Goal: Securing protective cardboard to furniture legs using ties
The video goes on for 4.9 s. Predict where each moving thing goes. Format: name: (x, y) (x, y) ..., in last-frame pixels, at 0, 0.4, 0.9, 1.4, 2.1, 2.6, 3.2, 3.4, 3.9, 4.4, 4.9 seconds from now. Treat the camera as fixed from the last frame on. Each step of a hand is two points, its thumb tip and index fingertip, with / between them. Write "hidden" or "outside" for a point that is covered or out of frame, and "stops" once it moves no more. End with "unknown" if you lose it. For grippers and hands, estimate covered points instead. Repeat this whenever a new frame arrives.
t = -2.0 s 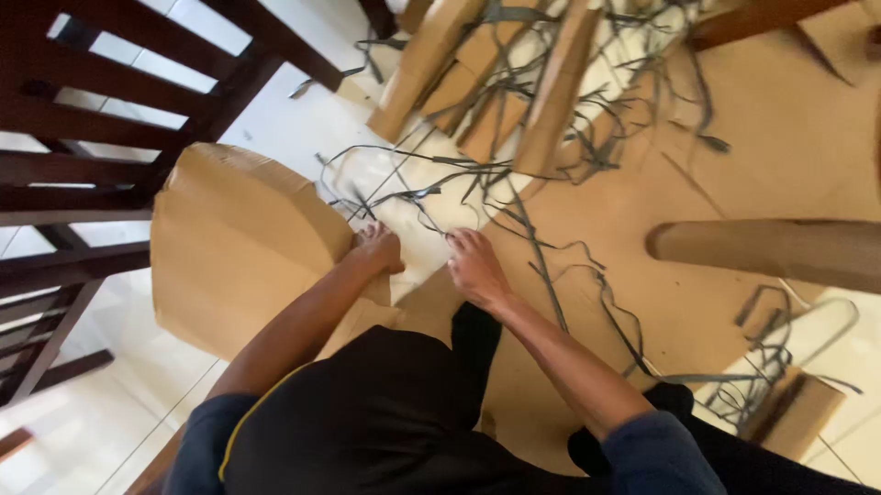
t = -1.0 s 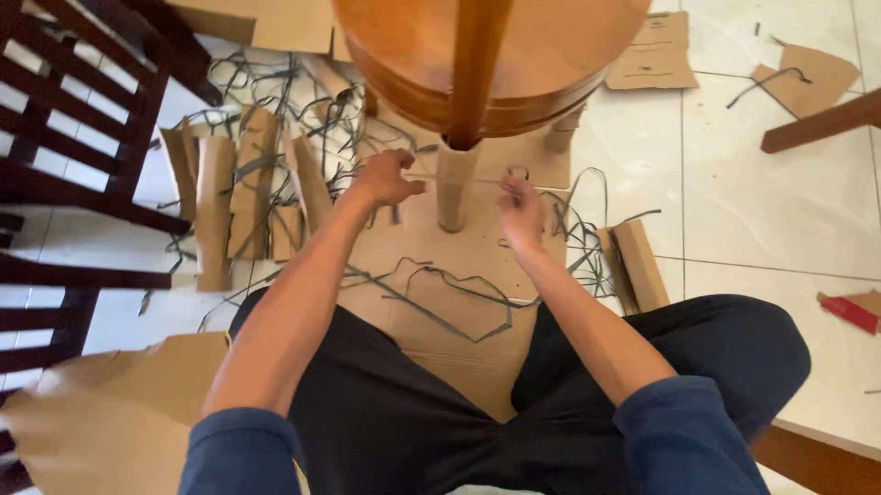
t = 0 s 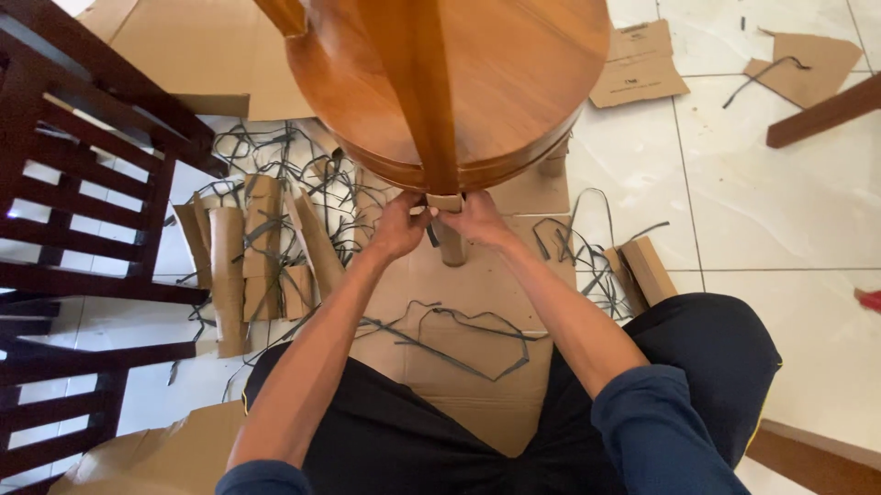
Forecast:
dark grey tie strip: (429, 208) (429, 213) (420, 204) (422, 208) (421, 219) (438, 229) (447, 222) (450, 217) (444, 216) (439, 212) (437, 209)
dark grey tie strip: (431, 232) (427, 235) (416, 245) (406, 253) (407, 281) (424, 283) (430, 277) (434, 276) (439, 273) (443, 277) (442, 281)
left hand: (437, 210)/(432, 193) (432, 210)/(420, 198) (414, 205)/(415, 195) (420, 208)/(421, 205) (420, 218)/(427, 221) (436, 226)/(443, 225) (447, 218)/(447, 219) (446, 217)/(446, 220) (446, 214)/(440, 214) (447, 213)/(442, 211) (440, 207)/(440, 225)
right hand: (430, 217)/(444, 193) (439, 217)/(437, 184) (426, 221)/(435, 199) (437, 218)/(438, 195) (456, 220)/(456, 223) (450, 229)/(442, 234) (451, 233)/(443, 236) (457, 224)/(451, 221) (451, 212)/(451, 213) (443, 205)/(445, 204) (449, 213)/(441, 218)

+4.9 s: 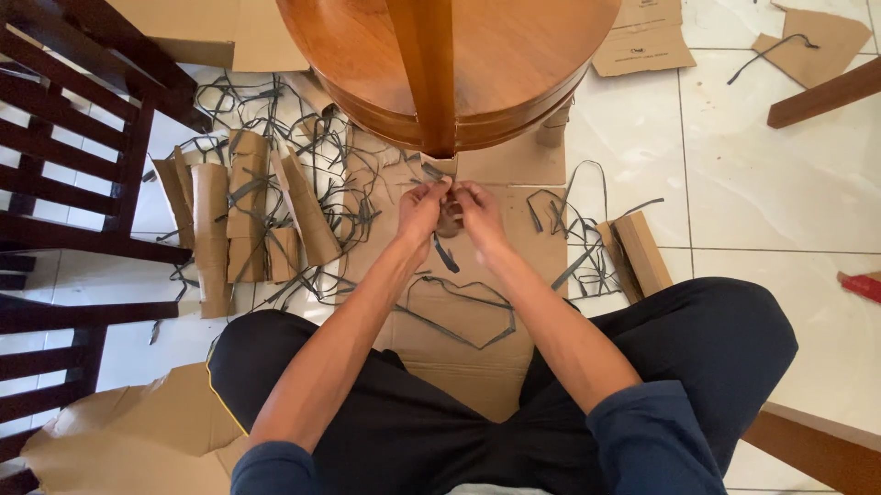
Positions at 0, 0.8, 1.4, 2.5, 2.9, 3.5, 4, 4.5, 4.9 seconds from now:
dark grey tie strip: (445, 254) (423, 267) (423, 258) (430, 224) (441, 232) (437, 219) (372, 167) (377, 213) (381, 250)
left hand: (447, 179)/(446, 197) (447, 189)/(441, 201) (446, 185)/(440, 201) (411, 173)/(421, 177) (398, 179)/(411, 185) (394, 166)/(398, 172) (380, 178)/(362, 157) (432, 183)/(419, 168) (444, 182)/(433, 190)
right hand: (455, 185)/(447, 190) (449, 191)/(447, 199) (464, 186)/(469, 185) (482, 166)/(488, 166) (482, 178)/(486, 179) (470, 161)/(479, 144) (472, 160)/(480, 152) (474, 160)/(480, 158) (478, 163)/(489, 166)

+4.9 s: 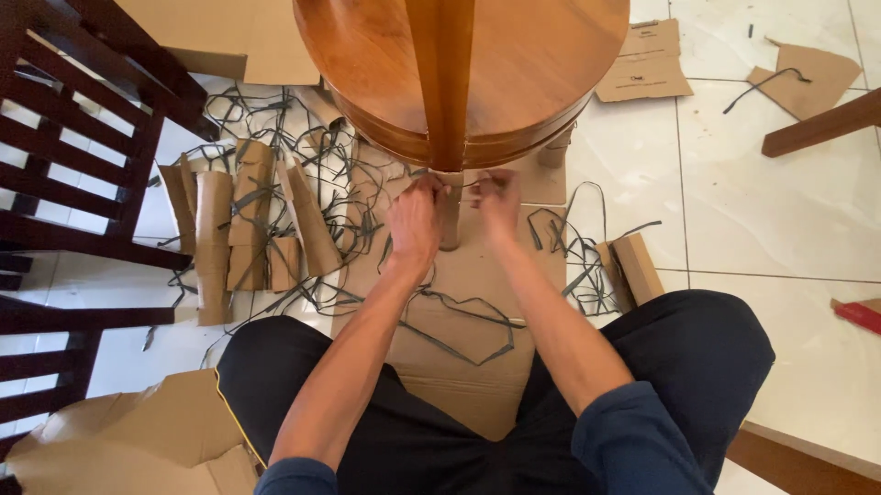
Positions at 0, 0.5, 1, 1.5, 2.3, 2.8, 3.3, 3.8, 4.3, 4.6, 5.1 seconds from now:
dark grey tie strip: (457, 186) (452, 193) (454, 206) (456, 200) (453, 198) (447, 189) (449, 190) (454, 187) stops
left hand: (449, 188)/(437, 196) (444, 189)/(437, 199) (443, 192)/(441, 197) (452, 197)/(447, 195) (450, 199)/(447, 193) (445, 195)/(448, 189) (444, 200)/(447, 192) (453, 197)/(451, 195) (441, 196)/(441, 193) (439, 196)/(439, 194) (426, 233)/(429, 232)
right hand: (482, 171)/(492, 175) (461, 194)/(461, 199) (449, 209)/(447, 215) (463, 202)/(459, 206) (457, 191)/(460, 189) (449, 213)/(449, 188) (455, 193)/(453, 192) (461, 192)/(458, 195) (476, 185)/(471, 191) (479, 182)/(473, 186) (476, 190)/(472, 180)

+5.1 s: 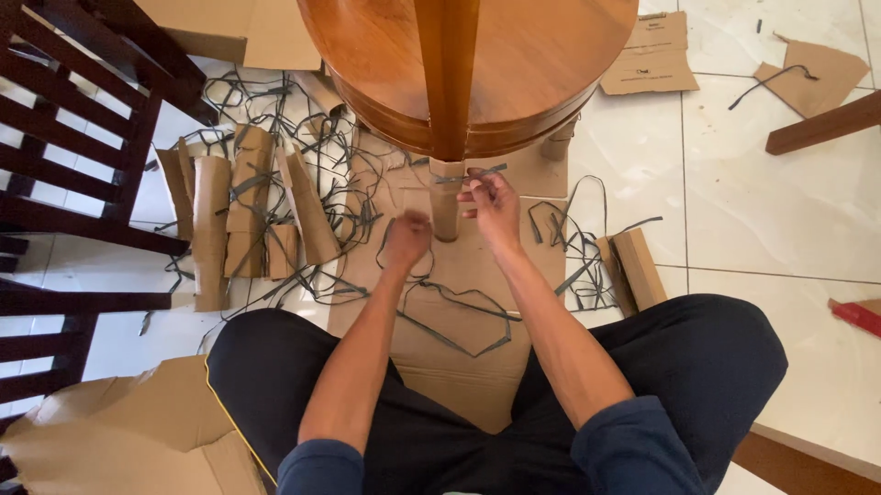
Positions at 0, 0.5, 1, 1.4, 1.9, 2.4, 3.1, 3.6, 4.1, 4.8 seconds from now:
dark grey tie strip: (380, 252) (380, 252) (408, 249) (471, 224) (461, 250) (456, 215) (468, 196) (424, 167) (419, 205) (419, 199)
left hand: (424, 225)/(426, 224) (443, 273)/(433, 263) (461, 263)/(450, 251) (467, 238)/(477, 229) (420, 190)/(415, 182) (417, 179)/(427, 147) (417, 165)/(427, 151) (392, 174)/(399, 175) (415, 208)/(420, 211) (425, 218)/(425, 219)
right hand: (475, 183)/(471, 172) (470, 203)/(470, 174) (481, 221)/(480, 219) (476, 211)/(467, 216) (494, 206)/(482, 205) (468, 160)/(469, 163) (465, 157)/(458, 148) (475, 178)/(468, 174) (468, 213)/(461, 208) (439, 198)/(438, 216)

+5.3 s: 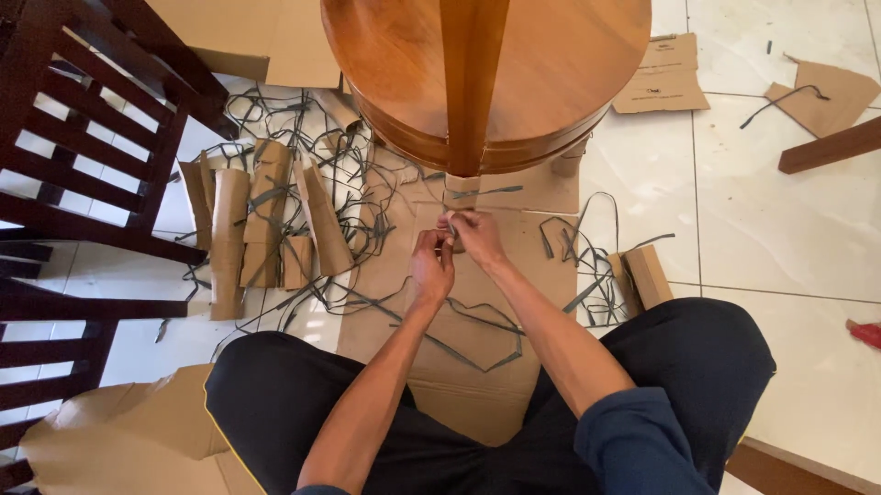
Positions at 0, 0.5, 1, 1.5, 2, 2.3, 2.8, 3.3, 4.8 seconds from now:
dark grey tie strip: (452, 231) (451, 220) (456, 217) (456, 217) (459, 219) (458, 222) (458, 223) (458, 217) (462, 210)
left hand: (449, 239)/(449, 239) (446, 215)/(453, 229) (453, 209)/(461, 212) (463, 200)/(462, 218) (455, 213)/(461, 224) (454, 208)/(459, 222) (457, 223)/(457, 231) (458, 221)/(451, 230) (452, 216)/(447, 220)
right hand: (444, 215)/(440, 223) (454, 219)/(449, 228) (456, 225)/(452, 232) (455, 227)/(450, 238) (464, 227)/(456, 238) (466, 227)/(460, 239) (470, 219)/(470, 223) (465, 215)/(461, 214) (488, 204)/(482, 209)

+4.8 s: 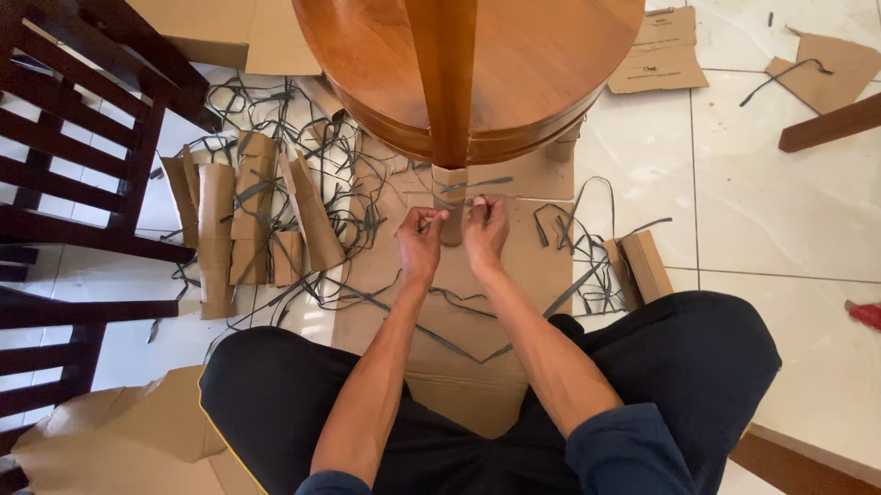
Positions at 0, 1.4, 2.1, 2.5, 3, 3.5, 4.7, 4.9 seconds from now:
right hand: (482, 200)/(476, 205) (462, 212)/(463, 213) (469, 211)/(466, 211) (458, 207)/(461, 203) (462, 221)/(453, 202) (461, 212)/(455, 202) stops

